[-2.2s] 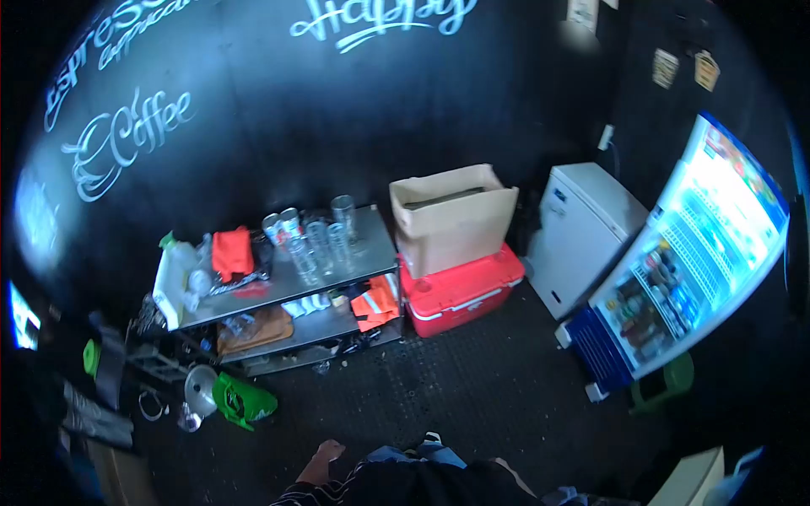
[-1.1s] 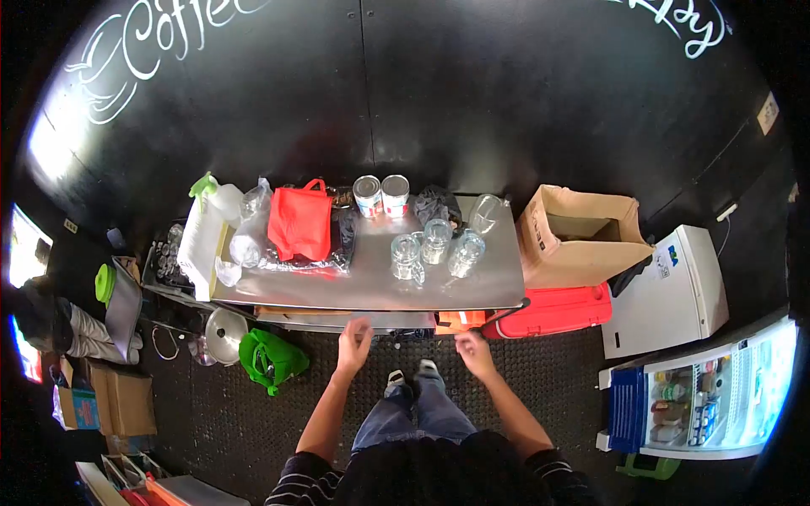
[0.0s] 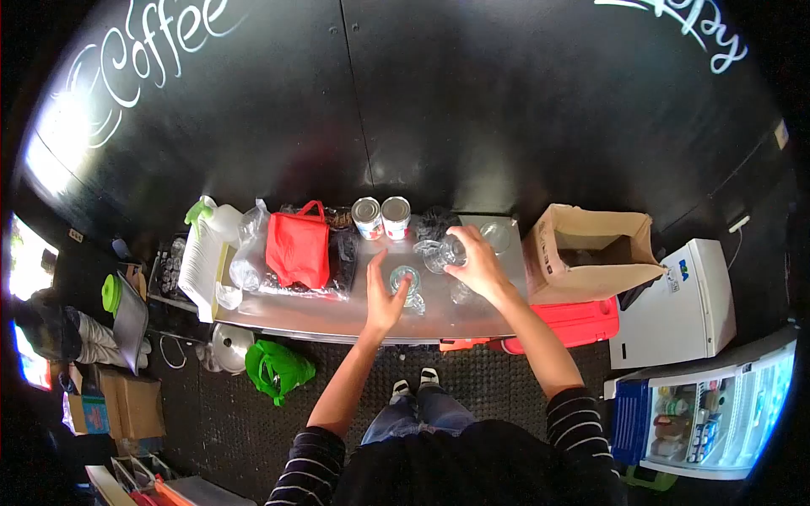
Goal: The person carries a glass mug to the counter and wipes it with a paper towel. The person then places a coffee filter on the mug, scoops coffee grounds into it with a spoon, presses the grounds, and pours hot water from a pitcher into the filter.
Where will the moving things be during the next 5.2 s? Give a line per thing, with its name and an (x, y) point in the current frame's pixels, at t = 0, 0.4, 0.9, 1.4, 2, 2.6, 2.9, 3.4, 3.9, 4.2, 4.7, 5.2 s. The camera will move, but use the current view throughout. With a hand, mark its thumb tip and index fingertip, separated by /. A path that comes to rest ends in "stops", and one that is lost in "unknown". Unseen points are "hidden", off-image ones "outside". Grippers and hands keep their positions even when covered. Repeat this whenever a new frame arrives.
clear glass mug: (448, 252) (453, 255) (427, 306) (515, 419) outside hidden hidden hidden hidden hidden hidden hidden
left hand: (409, 281)/(387, 252) (442, 292)/(415, 259) (446, 343)/(425, 291) (505, 460)/(534, 417) outside unknown
right hand: (448, 267)/(449, 231) (473, 283)/(492, 256) (448, 356)/(461, 323) (546, 463)/(535, 466) outside unknown

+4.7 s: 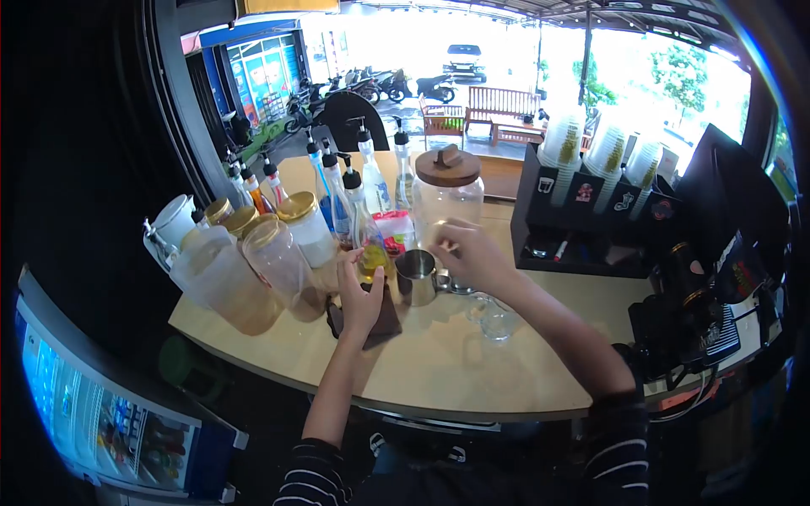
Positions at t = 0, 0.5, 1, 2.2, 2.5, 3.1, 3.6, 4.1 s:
clear glass mug: (499, 319) (499, 319) (499, 319) (499, 319) (499, 319) (499, 319) (501, 304) (515, 305)
white paper towel: hidden hidden (385, 187) (529, 342) (533, 333) (567, 315) (499, 270) (590, 280)
left hand: (378, 268)/(361, 252) (374, 278)/(349, 249) (369, 275)/(350, 250) (520, 322)/(497, 291) (515, 346)/(519, 318) (491, 326)/(464, 305) (523, 322)/(488, 296) (520, 334)/(504, 295)
right hand: (437, 248)/(443, 244) (391, 230)/(389, 227) (385, 166)/(392, 168) (550, 347)/(545, 331) (555, 346)/(552, 332) (577, 312)/(576, 313) (509, 270)/(493, 277) (591, 292)/(591, 276)

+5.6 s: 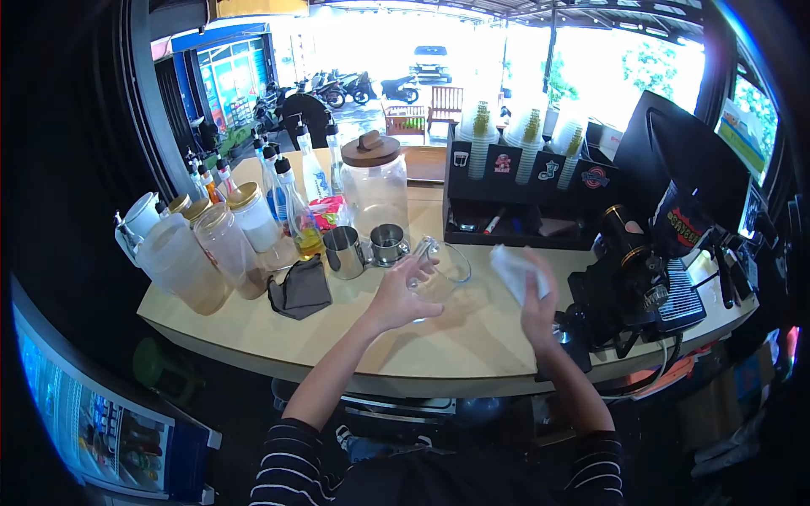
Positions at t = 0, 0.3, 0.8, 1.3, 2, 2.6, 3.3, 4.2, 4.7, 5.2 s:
clear glass mug: (439, 272) (454, 282) (451, 291) (451, 278) (416, 274) (417, 270) (417, 270) (417, 270) (408, 287) (421, 282)
white paper towel: (516, 272) (473, 262) (458, 262) (465, 264) (489, 261) (479, 282) (445, 283) (409, 290) (416, 260) (415, 283)
left hand: (441, 309)/(432, 260) (463, 318)/(443, 276) (460, 322)/(447, 275) (454, 308)/(436, 271) (436, 288)/(407, 263) (407, 284)/(385, 257) (423, 285)/(424, 273) (397, 278)/(393, 256) (419, 292)/(392, 259) (439, 305)/(420, 262)
right hand: (522, 273)/(525, 250) (480, 258)/(463, 256) (467, 264)/(450, 258) (477, 283)/(463, 270) (513, 243)/(489, 238) (489, 263)/(476, 260) (449, 294)/(451, 267) (437, 286)/(436, 266) (438, 258)/(438, 248) (427, 285)/(422, 280)

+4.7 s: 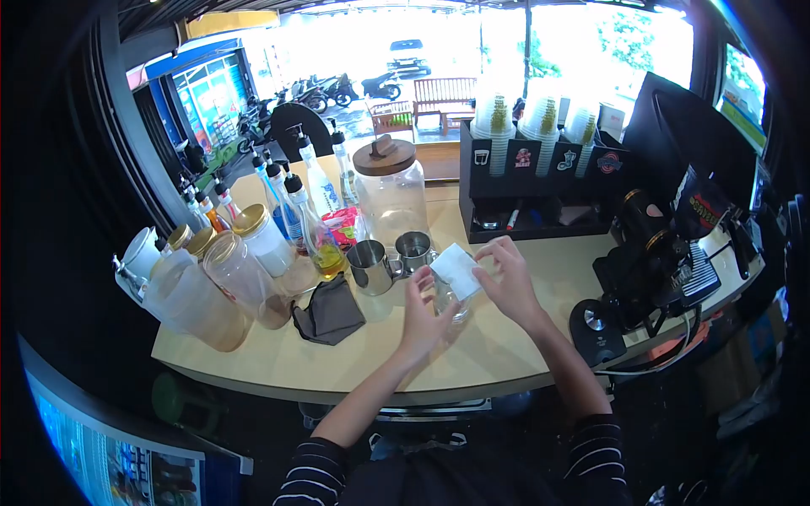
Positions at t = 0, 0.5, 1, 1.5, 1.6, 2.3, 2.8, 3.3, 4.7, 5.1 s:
clear glass mug: (451, 299) (465, 292) (486, 317) (499, 317) (499, 318) (499, 300) (489, 300) (490, 307) (482, 299) (437, 282)
white paper towel: (457, 271) (464, 297) (487, 268) (524, 270) (544, 270) (557, 258) (518, 287) (507, 307) (511, 272) (518, 278)
left hand: (462, 302)/(427, 271) (485, 313)/(459, 271) (501, 329)/(491, 290) (521, 314)/(487, 289) (519, 318)/(494, 291) (498, 328)/(485, 279) (482, 328)/(484, 283) (475, 325)/(489, 285) (506, 334)/(482, 289) (465, 297)/(424, 276)
right hand: (480, 265)/(479, 255) (476, 297)/(469, 292) (507, 268)/(493, 275) (531, 286)/(516, 282) (547, 285)/(541, 270) (558, 275)/(559, 252) (522, 306)/(512, 293) (521, 300)/(504, 300) (516, 283)/(505, 267) (524, 285)/(516, 273)

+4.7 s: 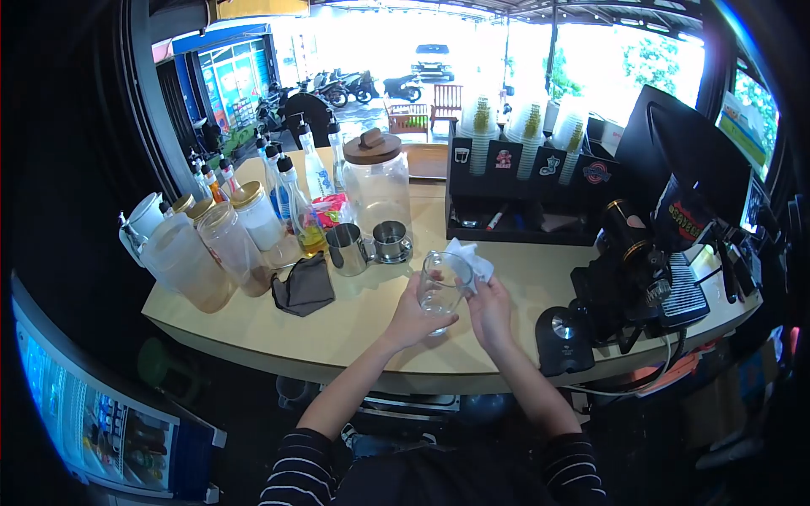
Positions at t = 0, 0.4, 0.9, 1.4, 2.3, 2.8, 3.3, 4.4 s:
clear glass mug: (442, 287) (404, 268) (400, 268) (398, 272) (405, 279) stops
white paper towel: (470, 263) (478, 271) (464, 261) (486, 256) stops
left hand: (459, 323)/(442, 277) (427, 285)/(391, 260) (424, 285)/(381, 263) (418, 293)/(383, 264) (337, 252)/(320, 236) (347, 255)/(329, 233) (357, 261)/(327, 236) (359, 262)/(342, 236)
right hand: (475, 274)/(467, 259) (484, 279)/(479, 267) (469, 270)/(482, 244) (456, 279)/(470, 258) (417, 243)/(407, 219) (396, 251)/(381, 218) (394, 264)/(404, 227) (384, 259)/(413, 221)

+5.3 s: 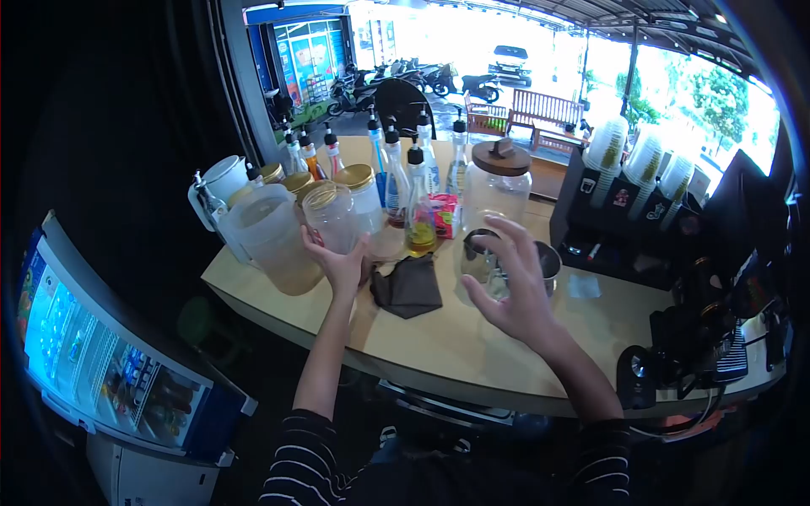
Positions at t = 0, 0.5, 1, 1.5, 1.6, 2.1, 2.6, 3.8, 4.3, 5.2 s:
clear jar of coffee grounds: (335, 228) (347, 260) (362, 280) (359, 278) (357, 278) (357, 280) (361, 257) (464, 264) (430, 242) (444, 255)
white plastic spoon: hidden (329, 269) hidden hidden hidden hidden (346, 264) (503, 251) (530, 227) (575, 254)
left hand: (359, 233)/(307, 223) (353, 282)/(316, 239) (366, 302)/(331, 256) (363, 297)/(326, 247) (362, 296)/(325, 248) (360, 297)/(326, 250) (367, 288)/(327, 236) (489, 301)/(442, 255) (454, 269)/(410, 235) (471, 281)/(430, 236)
right hand: (471, 279)/(482, 236) (343, 248)/(343, 241) (345, 286)/(347, 277) (342, 280)/(343, 269) (343, 281)/(344, 270) (344, 285)/(344, 269) (353, 269)/(349, 265) (539, 253)/(529, 252) (563, 234)/(554, 233) (595, 270)/(593, 258)

